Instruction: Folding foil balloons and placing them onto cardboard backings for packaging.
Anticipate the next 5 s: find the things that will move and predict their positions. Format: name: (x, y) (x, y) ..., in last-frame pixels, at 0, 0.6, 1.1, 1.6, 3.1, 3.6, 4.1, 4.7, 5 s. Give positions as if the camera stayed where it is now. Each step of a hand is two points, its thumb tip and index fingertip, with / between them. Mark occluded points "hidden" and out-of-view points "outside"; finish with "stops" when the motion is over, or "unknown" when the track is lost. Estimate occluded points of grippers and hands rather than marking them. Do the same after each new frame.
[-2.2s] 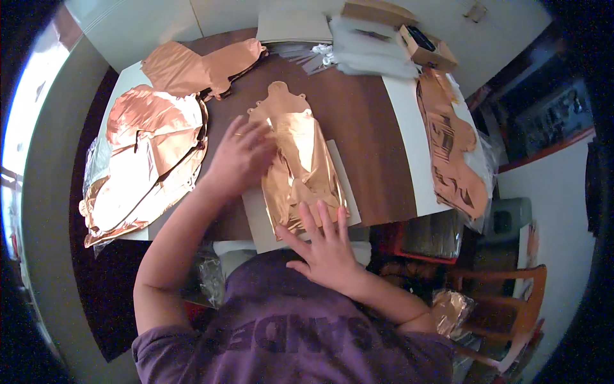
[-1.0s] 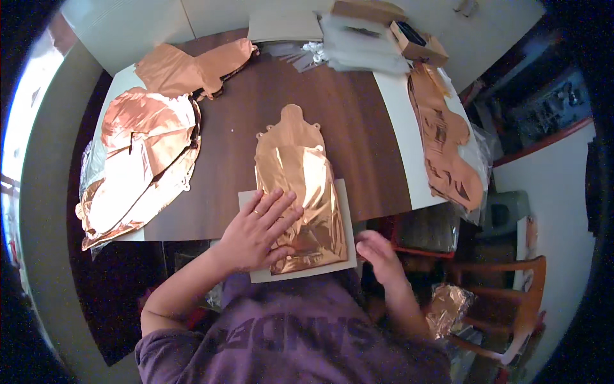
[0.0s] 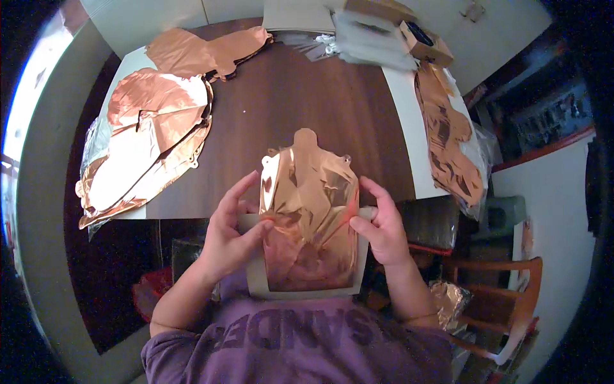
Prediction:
rose gold foil balloon: (309, 216) (316, 257) (311, 212) (315, 183) (314, 183) (317, 174) (318, 179) (310, 180) (299, 183)
gray cardboard backing card: (307, 252) (315, 278) (310, 234) (311, 196) (317, 196) (313, 187) (311, 192) stops
left hand: (271, 226)/(253, 173) (265, 268)/(269, 256) (266, 172)/(255, 182) (317, 175)/(318, 146) (305, 153)/(291, 147) (325, 189)/(308, 145) (310, 190)/(306, 150) (301, 194)/(300, 152) (277, 200)/(275, 155)
right hand: (352, 219)/(360, 180) (373, 266)/(365, 254) (346, 176)/(345, 179) (354, 152)/(363, 142) (354, 206)/(355, 211) (358, 201)/(374, 193) (317, 179)/(333, 141) (308, 183)/(320, 144) (308, 186)/(319, 143)

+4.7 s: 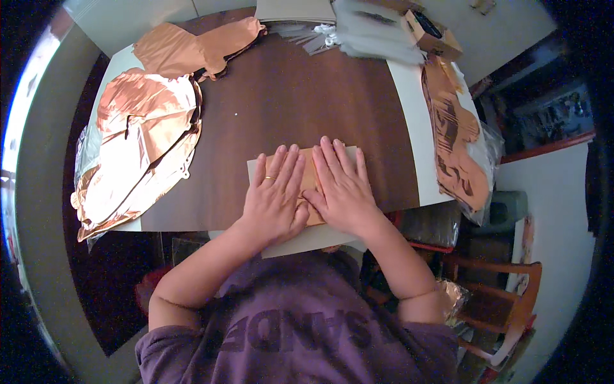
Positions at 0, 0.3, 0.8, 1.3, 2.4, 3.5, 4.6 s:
rose gold foil balloon: (308, 186) (296, 190) (310, 185) (313, 189) (306, 180) (304, 175) (305, 172)
gray cardboard backing card: (309, 202) (309, 202) (308, 203) (308, 205) (303, 164) (300, 167) (297, 168)
left hand: (299, 201)/(297, 156) (274, 208)/(270, 161) (313, 210)/(296, 155) (295, 236)/(304, 164) (283, 218)/(292, 154) (291, 213)/(291, 145) (291, 211)/(290, 142)
right hand: (306, 190)/(319, 147) (306, 192)/(318, 146) (324, 186)/(336, 144) (357, 231)/(350, 228) (348, 142)/(349, 137) (337, 139)/(337, 135) (336, 137)/(336, 133)

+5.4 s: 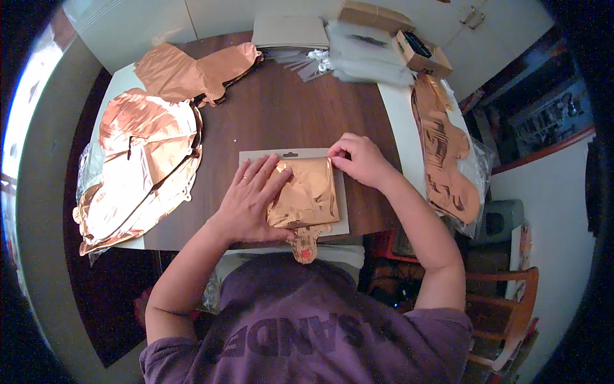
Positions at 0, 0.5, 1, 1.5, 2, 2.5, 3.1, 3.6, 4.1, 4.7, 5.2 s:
rose gold foil balloon: (302, 196) (301, 196) (291, 199) (284, 200) (285, 201) (285, 200) (285, 201) (286, 201) (289, 202) (283, 197) (286, 196)
left hand: (290, 234)/(287, 168) (287, 230)/(289, 166) (281, 236)/(286, 165) (268, 237)/(274, 162) (261, 216)/(255, 149) (254, 164)/(261, 145) (263, 166)/(262, 144) (278, 189)/(275, 157) (288, 218)/(276, 172) (283, 207)/(273, 163) (244, 202)/(237, 157)
right hand: (334, 159)/(335, 155) (337, 163)/(339, 161) (297, 202)/(310, 161) (293, 207)/(312, 164) (293, 209)/(313, 164) unknown

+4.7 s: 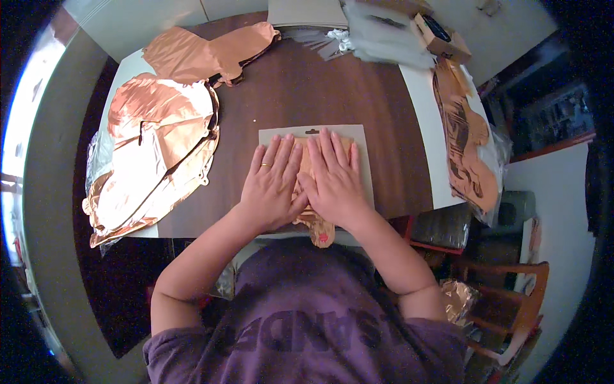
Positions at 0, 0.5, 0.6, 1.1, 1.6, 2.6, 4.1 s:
left hand: (305, 190)/(295, 145) (264, 185)/(257, 138) (283, 187)/(274, 139) (290, 170)/(282, 134) (276, 146)/(284, 126) (279, 148)/(284, 125) (278, 138)/(276, 145)
right hand: (304, 174)/(316, 136) (305, 178)/(315, 136) (306, 178)/(316, 136) (313, 175)/(318, 137) (318, 170)/(326, 133) (314, 168)/(325, 132) (300, 172)/(304, 135)

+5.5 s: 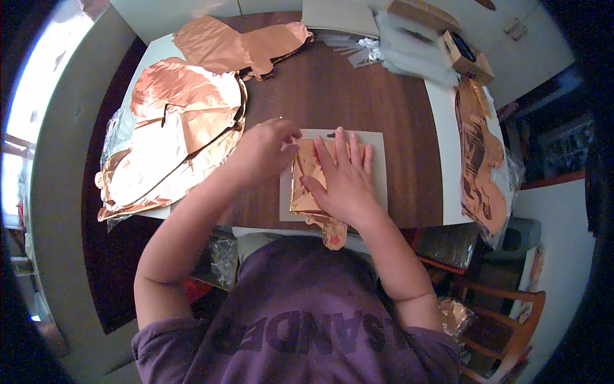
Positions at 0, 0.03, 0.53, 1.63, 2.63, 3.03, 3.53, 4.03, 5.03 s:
rose gold foil balloon: (320, 180) (320, 179) (318, 180) (326, 182) (338, 177) (341, 174) stops
left hand: (294, 152)/(291, 136) (297, 157)/(297, 138) (292, 170)/(298, 132) (317, 197)/(315, 150) (321, 196)/(312, 146) (341, 212)/(318, 145) unknown
right hand: (305, 177)/(321, 137) (305, 177)/(322, 137) (315, 177)/(332, 137) (327, 179)/(337, 139) (381, 141)/(376, 138) (366, 134)/(364, 132) (367, 138)/(364, 140) (366, 140)/(368, 146) (369, 136)/(368, 129)

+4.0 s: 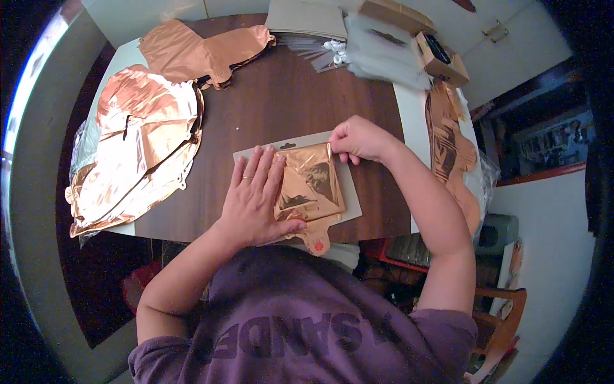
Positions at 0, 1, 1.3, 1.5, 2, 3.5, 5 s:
right hand: (330, 148)/(331, 154) (332, 144)/(330, 137) (337, 148)/(334, 144) (335, 145)/(335, 142) (329, 147)/(329, 151) (336, 158)/(340, 165) (303, 189)/(314, 147)

